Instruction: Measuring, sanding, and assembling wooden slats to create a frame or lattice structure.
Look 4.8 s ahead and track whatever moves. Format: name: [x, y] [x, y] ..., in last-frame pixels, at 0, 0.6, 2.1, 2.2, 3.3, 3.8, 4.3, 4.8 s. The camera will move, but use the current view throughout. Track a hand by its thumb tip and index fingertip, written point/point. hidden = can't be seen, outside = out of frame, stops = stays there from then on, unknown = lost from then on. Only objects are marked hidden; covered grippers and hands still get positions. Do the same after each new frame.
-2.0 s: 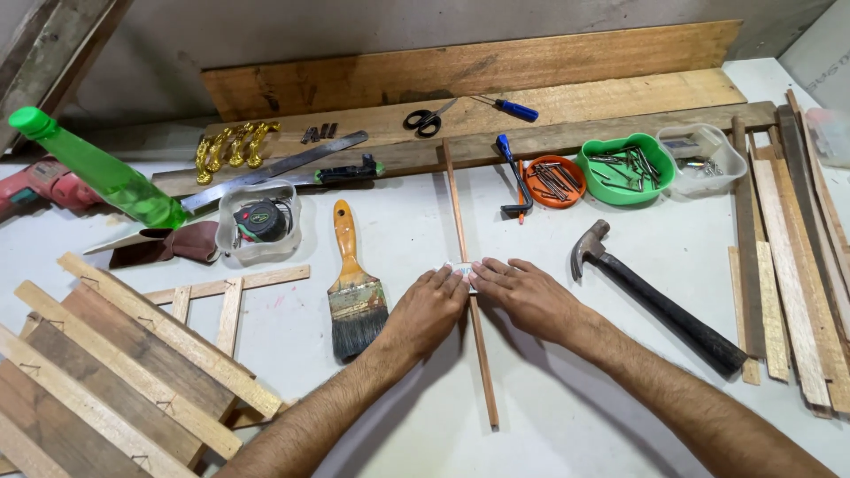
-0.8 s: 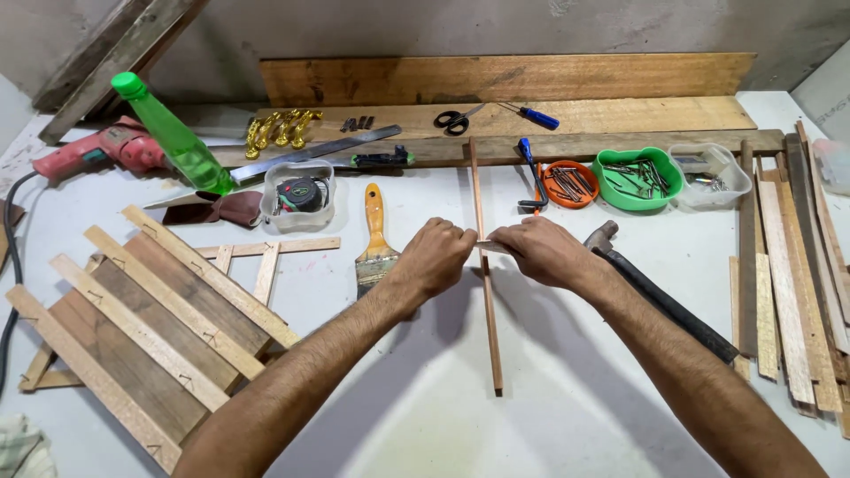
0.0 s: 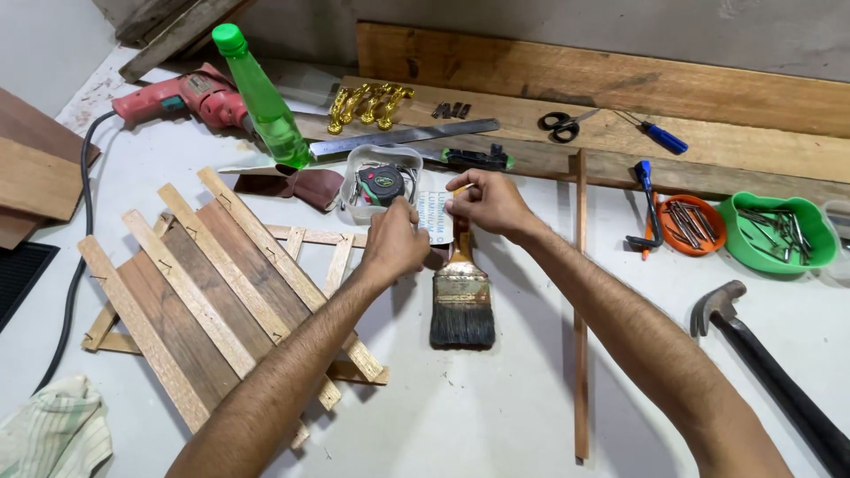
reddish-brown wooden slat: [580, 299] [580, 299] [586, 300] [594, 291] [427, 248] [197, 313] [225, 278] [318, 262]
left hand: [422, 228]/[412, 219] [436, 234]/[429, 221] [604, 325]/[573, 328] [608, 313]/[583, 322] [413, 223]/[375, 217] [84, 293]/[66, 292] [140, 258]/[120, 255] [281, 256]/[250, 214]
right hand: [449, 202]/[454, 192] [463, 237]/[454, 189] [601, 285]/[612, 294] [611, 277]/[610, 284] [410, 259]/[425, 244] [110, 341]/[127, 303] [179, 297]/[202, 261] [284, 258]/[294, 243]

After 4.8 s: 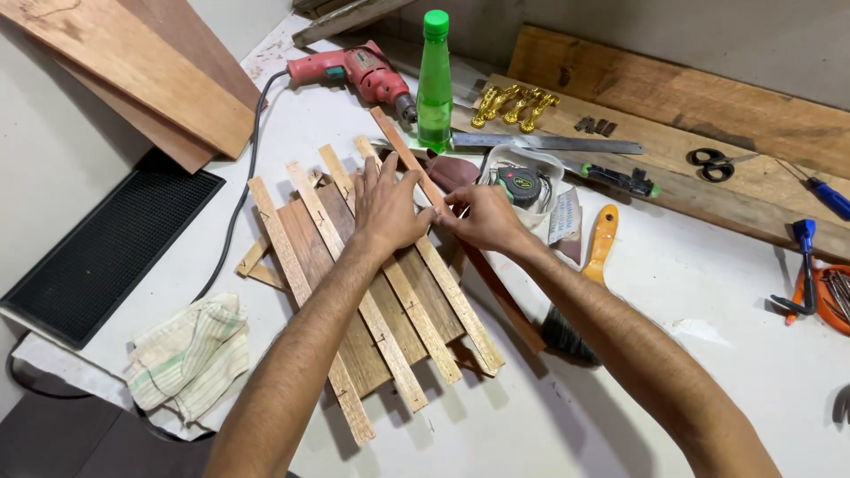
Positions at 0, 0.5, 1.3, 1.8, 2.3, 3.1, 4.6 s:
left hand: [435, 213]/[419, 170] [430, 220]/[410, 195] [519, 197]/[501, 186] [792, 280]/[781, 248] outside outside outside
right hand: [437, 215]/[445, 205] [453, 222]/[453, 205] [563, 218]/[563, 209] [834, 305]/[838, 285] outside outside outside

